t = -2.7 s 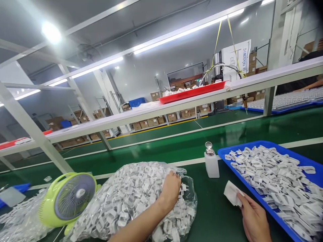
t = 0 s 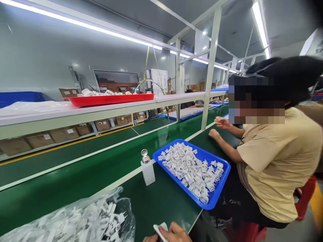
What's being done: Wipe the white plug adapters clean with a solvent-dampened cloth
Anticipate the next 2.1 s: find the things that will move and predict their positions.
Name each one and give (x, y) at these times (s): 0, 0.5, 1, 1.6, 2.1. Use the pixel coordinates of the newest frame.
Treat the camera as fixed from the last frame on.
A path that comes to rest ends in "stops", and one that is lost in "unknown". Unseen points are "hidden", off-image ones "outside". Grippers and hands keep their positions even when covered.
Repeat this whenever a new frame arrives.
folded white cloth: hidden hidden outside outside (166, 227)

